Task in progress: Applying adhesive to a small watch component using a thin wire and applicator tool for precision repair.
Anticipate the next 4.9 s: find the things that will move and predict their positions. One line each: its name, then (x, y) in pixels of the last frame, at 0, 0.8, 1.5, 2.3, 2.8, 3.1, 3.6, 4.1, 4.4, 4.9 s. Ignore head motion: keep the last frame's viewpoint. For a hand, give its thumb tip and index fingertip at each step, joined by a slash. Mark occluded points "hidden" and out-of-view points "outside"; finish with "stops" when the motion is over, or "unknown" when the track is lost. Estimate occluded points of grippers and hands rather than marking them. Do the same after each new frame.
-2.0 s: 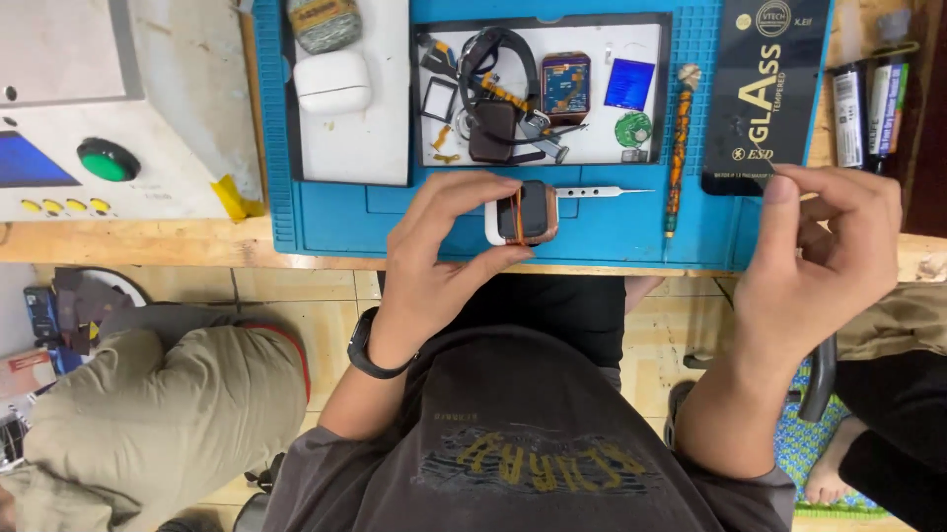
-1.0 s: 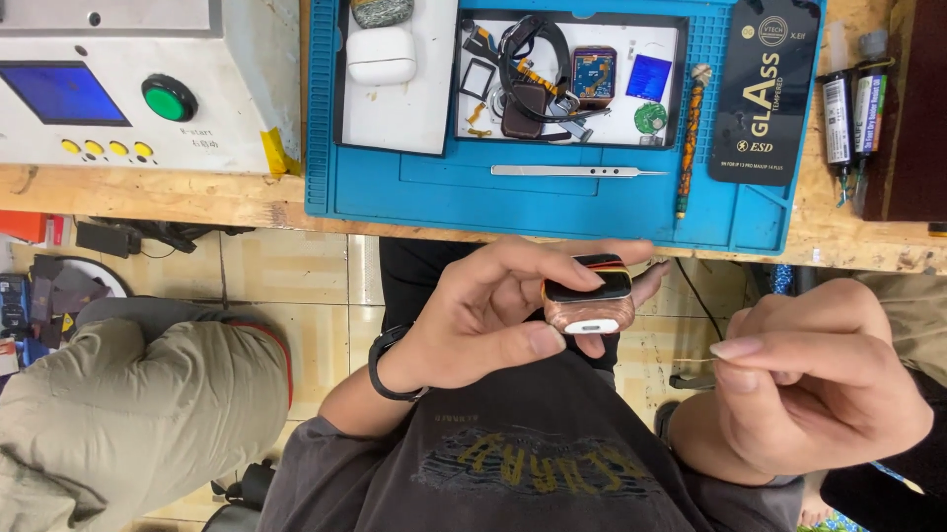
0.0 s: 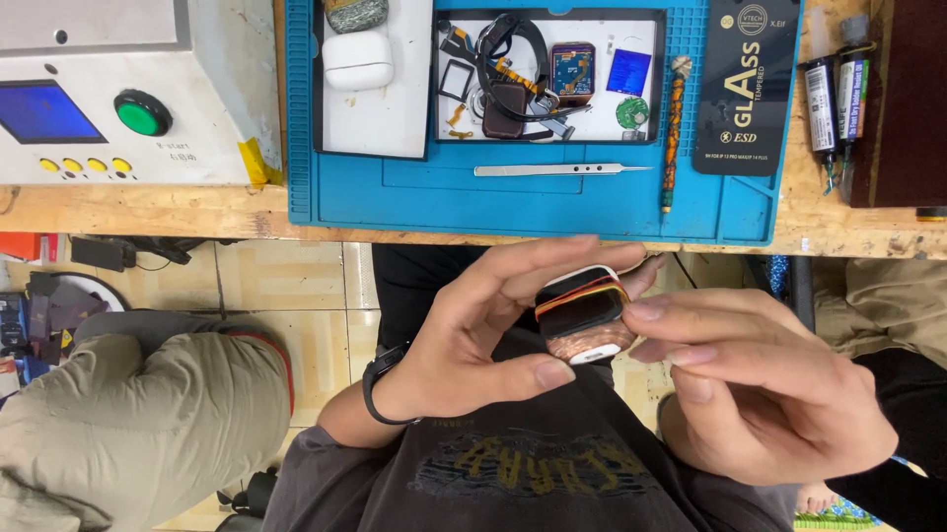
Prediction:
smartwatch banded to a copper-wrapped white block: (583, 315) (593, 301) (632, 317) (630, 317) (626, 316) (626, 317) (631, 318) (621, 307) (613, 301) (601, 288)
left hand: (569, 366)/(581, 247) (600, 366)/(589, 276) (612, 357)/(606, 309) (610, 364)/(615, 323) (598, 357)/(612, 328) (604, 358)/(613, 328) (617, 355)/(619, 331) (610, 347)/(613, 322) (604, 343)/(605, 316) (593, 330)/(594, 304)
right hand: (681, 360)/(688, 343) (681, 328)/(692, 319) (674, 386)/(683, 373) (657, 380)/(666, 367) (656, 389)/(664, 365) (652, 392)/(661, 363) (649, 399)/(663, 365) (626, 379)/(649, 353) (616, 368)/(641, 349) (609, 350)/(633, 336)

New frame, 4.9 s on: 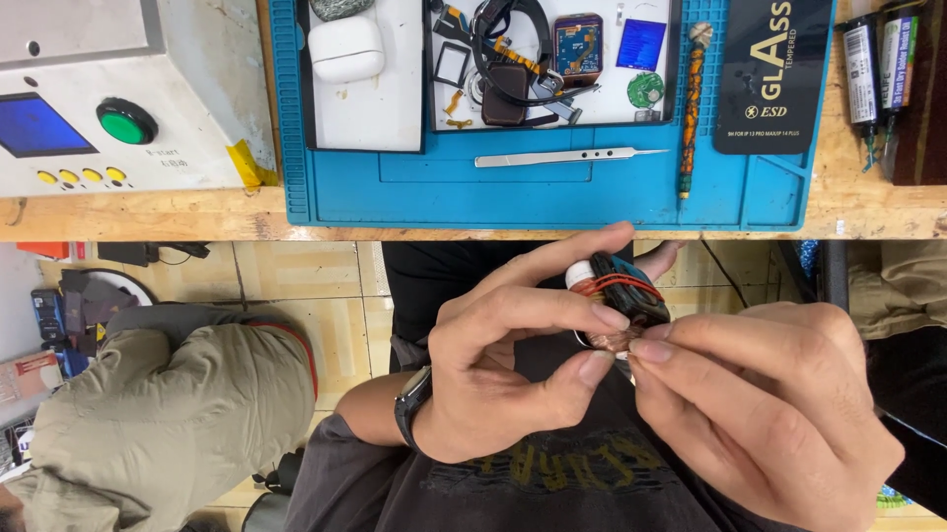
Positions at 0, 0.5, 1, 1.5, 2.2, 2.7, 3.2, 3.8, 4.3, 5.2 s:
smartwatch banded to a copper-wrapped white block: (616, 301) (618, 298) (619, 301) (614, 308) (602, 318) (601, 314) (599, 313) (591, 311) (549, 266) (499, 239)
left hand: (607, 348)/(607, 321) (612, 345)/(610, 315) (622, 355)/(613, 321) (617, 359)/(609, 330) (608, 374)/(594, 342) (607, 369)/(595, 342) (598, 368)/(585, 341) (593, 363)/(580, 343) (539, 302)/(534, 283) (485, 260)/(476, 249)
right hand: (626, 362)/(653, 349) (629, 359)/(653, 346) (622, 365)/(649, 349) (618, 368)/(644, 356) (613, 372)/(640, 368) (608, 373)/(634, 364) (610, 368)/(633, 361) (610, 367)/(632, 357) outside (747, 142)/(758, 124)

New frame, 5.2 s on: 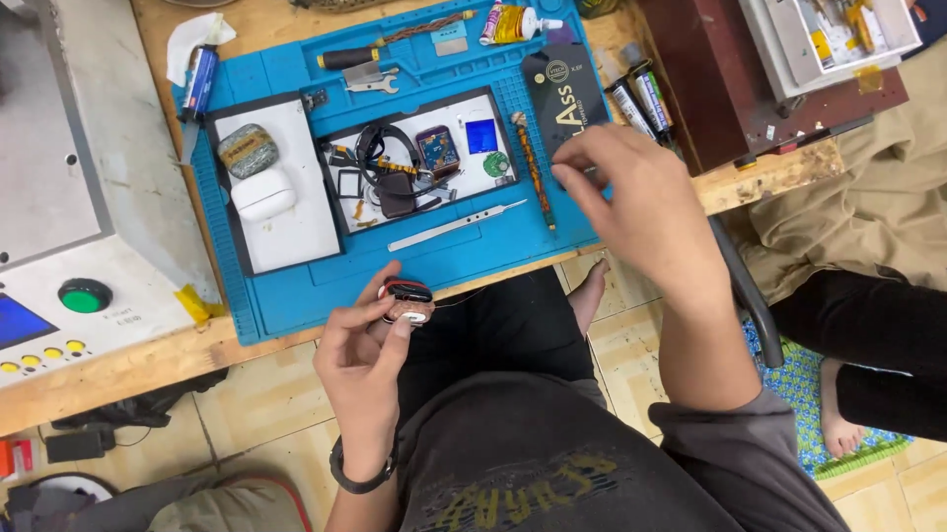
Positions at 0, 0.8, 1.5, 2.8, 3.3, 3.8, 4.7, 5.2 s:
smartwatch banded to a copper-wrapped white block: (408, 300) (465, 268) (472, 270) (452, 294) stops
orange mottled applicator tool: (534, 171) (712, 167) (627, 188) (585, 393) (581, 389) (583, 387) (597, 372) (624, 344)
left hand: (402, 320)/(392, 313) (463, 287)/(452, 273) (471, 293)/(461, 275) (471, 326)/(447, 309) stops
right hand: (553, 183)/(557, 170) (626, 173)/(641, 161) (582, 165)/(586, 156) (547, 389)/(542, 372) (549, 393)/(539, 373) (547, 384)/(538, 369) (576, 383)/(540, 350) (552, 334)/(591, 341)

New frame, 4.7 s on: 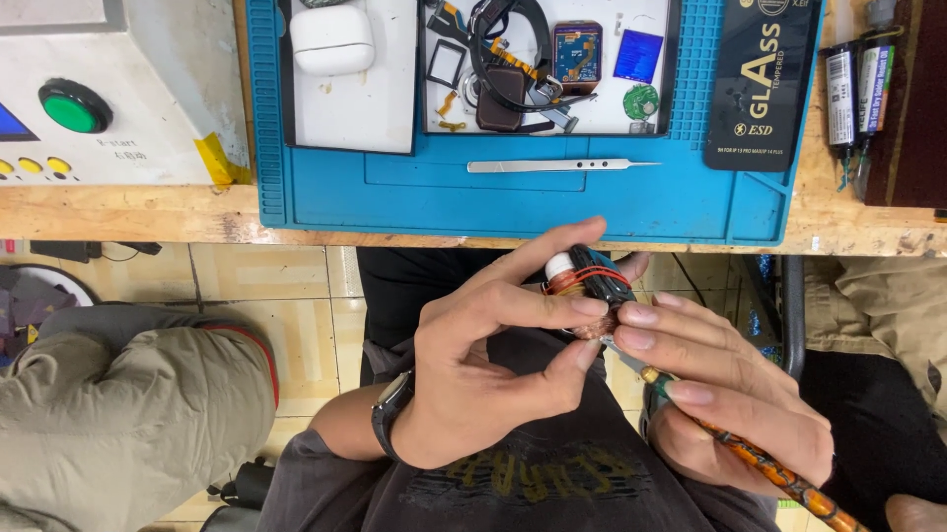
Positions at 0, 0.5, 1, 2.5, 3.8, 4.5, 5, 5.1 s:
smartwatch banded to a copper-wrapped white block: (590, 293) (595, 297) (595, 295) (606, 307) (631, 317) stops
orange mottled applicator tool: (740, 448) (802, 434) (752, 443) (730, 468) (745, 478) (747, 488) stops
left hand: (599, 338)/(590, 319) (601, 341)/(594, 317) (601, 343)/(594, 321) (606, 356)/(601, 327) (614, 370)/(609, 336) (621, 375)/(607, 347) (613, 371)/(604, 339) (613, 368)/(604, 336)
right hand: (696, 442)/(671, 391) (701, 382)/(743, 404) (631, 353)/(707, 415) (625, 380)/(682, 429) (637, 393)/(693, 442) (628, 396)/(699, 444) (623, 398)/(676, 431) (624, 396)/(675, 430)

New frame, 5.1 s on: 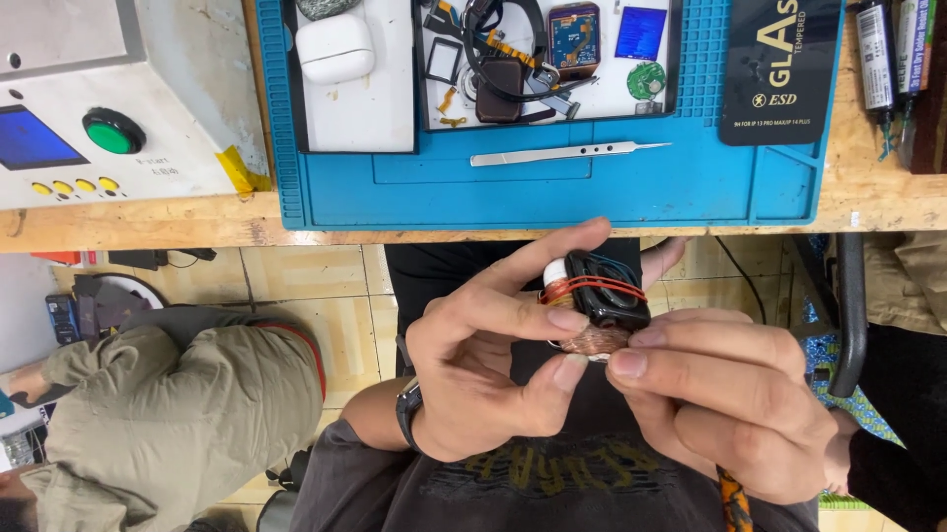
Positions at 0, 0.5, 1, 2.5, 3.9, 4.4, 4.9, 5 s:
smartwatch banded to a copper-wrapped white block: (598, 303) (599, 299) (602, 305) (525, 253) (537, 293) (533, 290) stops
orange mottled applicator tool: (731, 482) (732, 477) (733, 477) (903, 196) (666, 454) (632, 442) (627, 436) (626, 435)
left hand: (579, 356)/(566, 324) (579, 353)/(565, 317) (579, 358)/(571, 320) (510, 269)/(489, 229) (520, 335)/(510, 287) stops
right hand: (612, 386)/(664, 420) (615, 387)/(672, 426) (619, 392)/(684, 432) (865, 124)/(838, 124) (618, 455)/(642, 412) (577, 443)/(595, 389) (572, 437)/(588, 382) (570, 438)/(586, 381)

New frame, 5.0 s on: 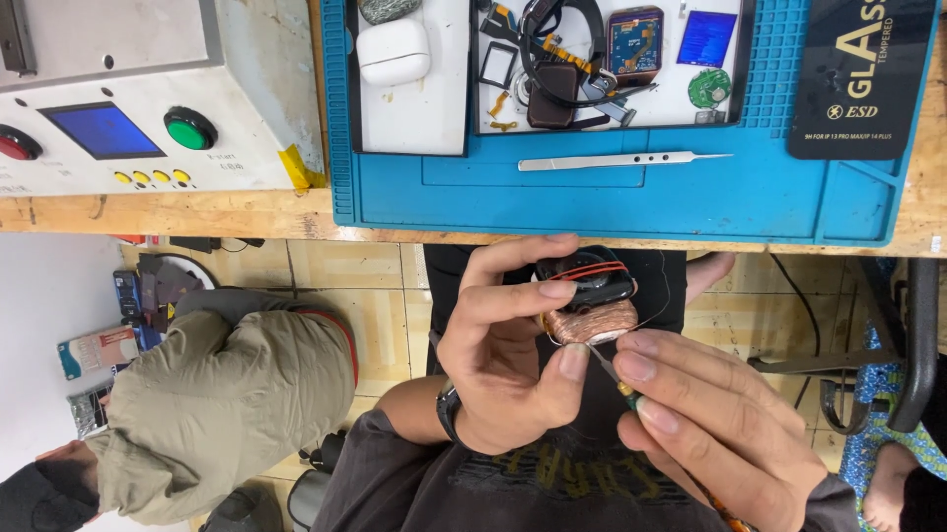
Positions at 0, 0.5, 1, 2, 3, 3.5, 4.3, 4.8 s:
smartwatch banded to a copper-wrapped white block: (587, 296) (591, 296) (634, 321) (642, 343) (627, 317) (628, 314) (630, 312) (631, 303)
orange mottled applicator tool: (678, 454) (682, 455) (762, 414) (760, 431) (741, 448) (747, 445) (761, 437) (747, 424)
left hand: (578, 344)/(561, 292) (582, 343)/(565, 292) (609, 363)/(611, 314) (620, 402)/(618, 345) (623, 374)/(606, 332) (625, 369)/(610, 328) (634, 371)/(618, 324) (634, 356)/(620, 316)
right hand: (615, 450)/(639, 395) (625, 443)/(645, 391) (678, 399)/(698, 322) (654, 410)/(677, 353) (656, 374)/(662, 353) (642, 371)/(662, 355) (654, 384)/(676, 363) (643, 377)/(664, 355)

